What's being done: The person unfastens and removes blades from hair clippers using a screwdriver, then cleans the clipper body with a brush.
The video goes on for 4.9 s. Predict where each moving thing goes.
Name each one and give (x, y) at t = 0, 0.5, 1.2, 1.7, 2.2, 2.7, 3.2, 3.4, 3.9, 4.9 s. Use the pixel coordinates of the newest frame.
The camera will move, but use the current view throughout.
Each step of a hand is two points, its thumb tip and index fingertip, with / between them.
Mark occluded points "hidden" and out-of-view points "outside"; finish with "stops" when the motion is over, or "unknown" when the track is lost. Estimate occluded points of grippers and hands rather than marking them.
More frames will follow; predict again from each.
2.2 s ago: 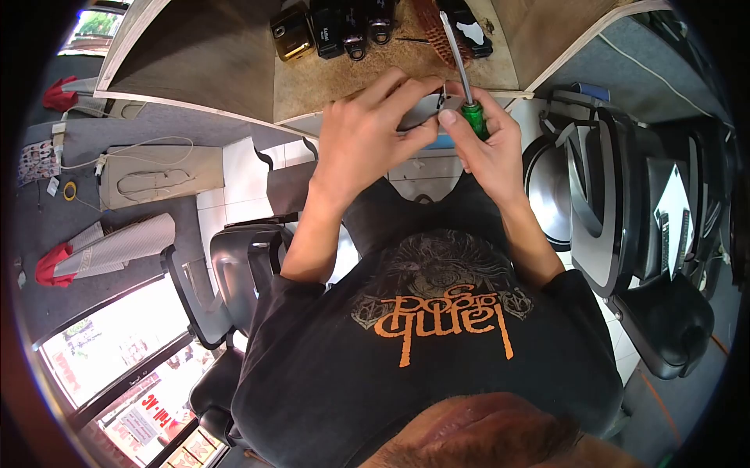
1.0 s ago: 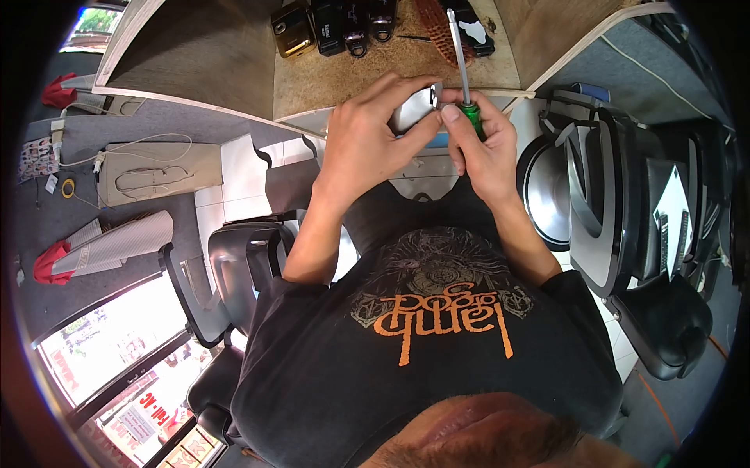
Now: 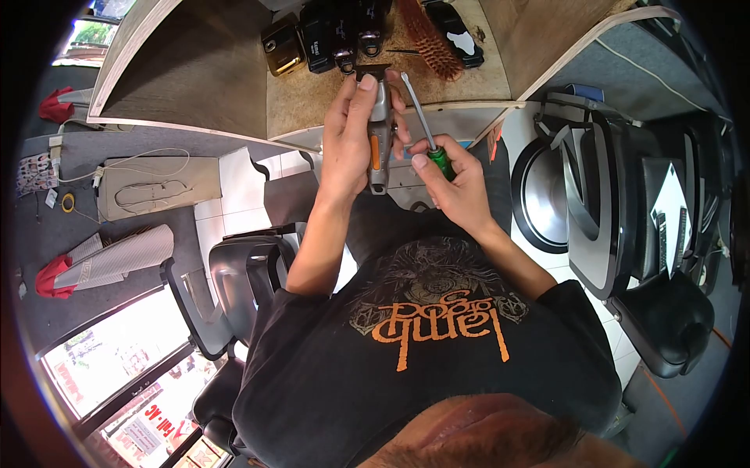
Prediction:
green-handled screwdriver: (430, 136) (429, 142) (438, 146) (450, 153) (477, 138) (513, 162) (505, 178) (507, 175) (498, 177) (427, 180)
silver and orange trimmer: (379, 129) (382, 122) (395, 120) (401, 118) (435, 102) (476, 39) (490, 12) (488, 15) (484, 25) (477, 26)
left hand: (363, 76)/(395, 79) (353, 73)/(387, 68) (364, 76)/(397, 68) (367, 84)/(404, 69) (436, 112)/(441, 109) (501, 49)/(458, 64) (495, 40)/(456, 28) (497, 38)/(463, 20) (495, 52)/(467, 31) (374, 21)/(356, 10)
right hand: (414, 160)/(413, 155) (401, 179)/(417, 168) (404, 181)/(425, 174) (413, 182)/(431, 178) (433, 163)/(453, 159) (478, 171)/(494, 169) (483, 186)/(491, 188) (484, 182)/(491, 183) (480, 186)/(484, 184) (423, 193)/(433, 188)

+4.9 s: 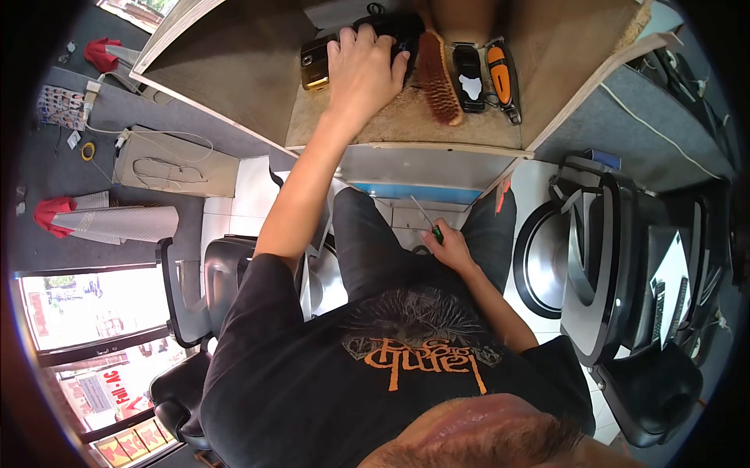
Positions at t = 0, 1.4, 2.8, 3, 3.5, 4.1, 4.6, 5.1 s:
green-handled screwdriver: (430, 222) (434, 217) (448, 233) (456, 173) (451, 60) (432, 68) (427, 70) (425, 71)
maroon hair clipper: (408, 49) (408, 49) (385, 78) stops
left hand: (403, 56)/(390, 42) (370, 34)/(362, 47) (362, 68)/(385, 64) (353, 62)/(396, 70) (354, 64)/(381, 64) (367, 65)/(392, 67) (370, 67)/(391, 73) (370, 67)/(392, 74)
right hand: (424, 234)/(435, 231) (427, 228)/(436, 226) (430, 234)/(440, 231) (448, 198)/(463, 169) (440, 83)/(452, 59) (427, 90)/(439, 68) stops

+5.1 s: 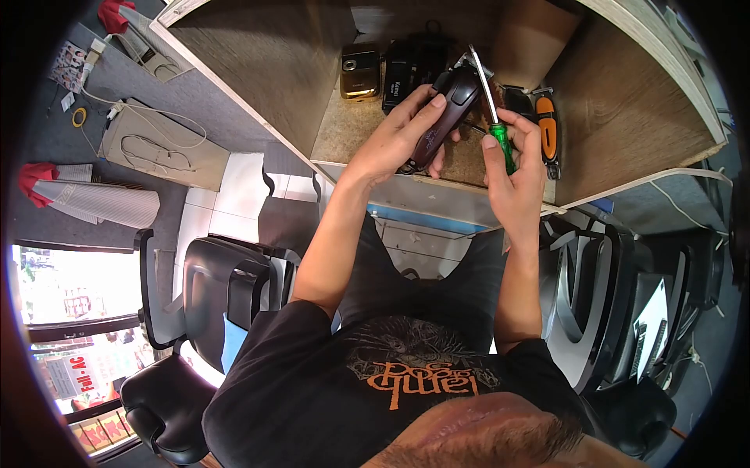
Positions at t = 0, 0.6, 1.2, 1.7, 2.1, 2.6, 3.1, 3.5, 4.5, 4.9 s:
maroon hair clipper: (446, 113) (444, 108) (450, 103) (465, 102) (467, 101) (462, 121) stops
black hair clipper: (396, 80) (396, 80) (396, 80) (396, 80) (396, 80) (396, 80) (396, 80) (397, 74) (387, 123) (382, 111)
left hand: (439, 96)/(452, 106) (453, 117)/(447, 95) (466, 121)/(421, 101) (480, 122)/(442, 88) (479, 112)/(446, 88) (468, 107)/(441, 101) (408, 80)/(380, 74) (420, 65)/(382, 68) (341, 99)/(409, 128) (358, 63)/(415, 95)
right hand: (489, 136)/(500, 116) (493, 135)/(502, 114) (502, 137)/(512, 116) (501, 137)/(512, 115) (501, 137)/(511, 118) (504, 139)/(513, 119) (501, 139)/(511, 118) (501, 138)/(510, 119) (496, 139)/(504, 121) (494, 139)/(497, 113)

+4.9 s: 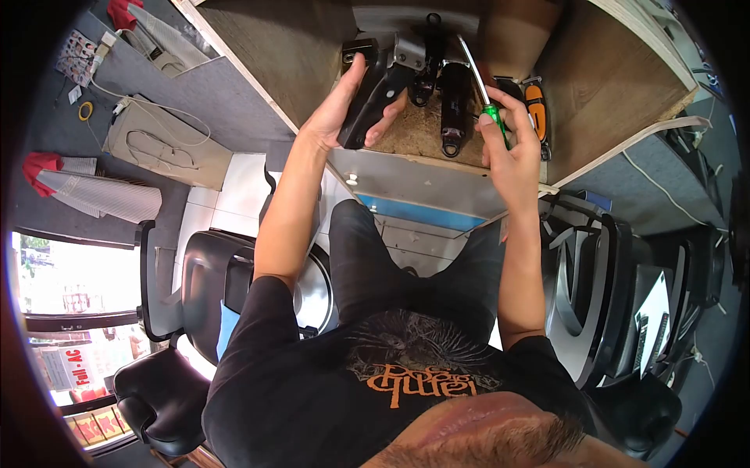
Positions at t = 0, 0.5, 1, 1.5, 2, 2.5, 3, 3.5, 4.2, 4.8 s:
green-handled screwdriver: (485, 98) (463, 117) (483, 124) (474, 143) (475, 145) (473, 168) (469, 146) (475, 137) (472, 112) (469, 105)
black hair clipper: (379, 94) (375, 107) (364, 101) (363, 109) (361, 115) (339, 139) (339, 128) (352, 125) (346, 126) (342, 126)
left hand: (357, 50)/(409, 80) (381, 67)/(421, 94) (368, 73)/(407, 98) (380, 93)/(410, 110) (391, 98)/(414, 112) (394, 115)/(417, 131) (397, 105)/(411, 131) (394, 92)/(412, 119) (389, 80)/(410, 114) (387, 75)/(410, 111)
right hand: (483, 118)/(486, 94) (470, 135)/(462, 108) (493, 141)/(479, 119) (488, 159)/(473, 137) (489, 156)/(474, 141) (488, 170)/(461, 158) (477, 157)/(456, 139) (494, 151)/(471, 107) (497, 118)/(459, 78) (500, 110)/(456, 66)

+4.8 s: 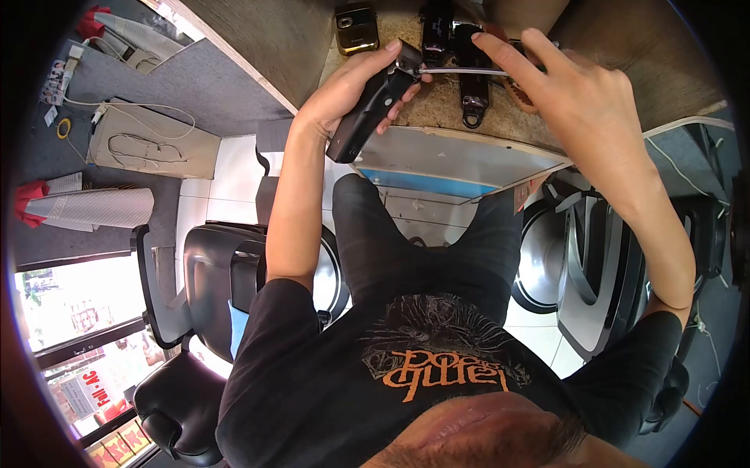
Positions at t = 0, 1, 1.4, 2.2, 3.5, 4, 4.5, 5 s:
green-handled screwdriver: (502, 74) (502, 78) (504, 77) (510, 85) (429, 145) (510, 127) (489, 120) (512, 123)
right hand: (534, 81)/(489, 29) (535, 89)/(483, 32) (531, 91)/(488, 37) (528, 104)/(528, 85) (445, 149)/(444, 116) (511, 151)/(511, 118) (503, 138)/(485, 105) (526, 137)/(496, 115)

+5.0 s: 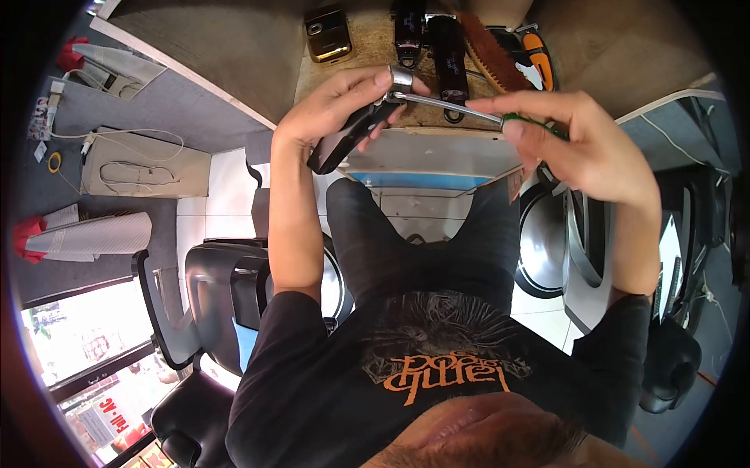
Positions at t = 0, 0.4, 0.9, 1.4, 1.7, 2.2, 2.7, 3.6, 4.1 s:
green-handled screwdriver: (492, 117) (484, 104) (487, 117) (475, 93) (453, 87) (469, 76) (439, 76) (457, 78) (460, 81)
left hand: (391, 70)/(417, 91) (390, 68)/(400, 102) (390, 72)/(408, 93) (383, 65)/(400, 94) (379, 58)/(402, 90) (363, 45)/(399, 78) (368, 51)/(400, 85) (373, 52)/(399, 84) (371, 48)/(399, 79)
right hand: (508, 131)/(475, 110) (524, 131)/(469, 99) (504, 124)/(461, 115) (511, 111)/(441, 84) (515, 113)/(443, 61) (514, 104)/(446, 70) (509, 92)/(435, 52) (498, 84)/(423, 41) (493, 91)/(425, 45)

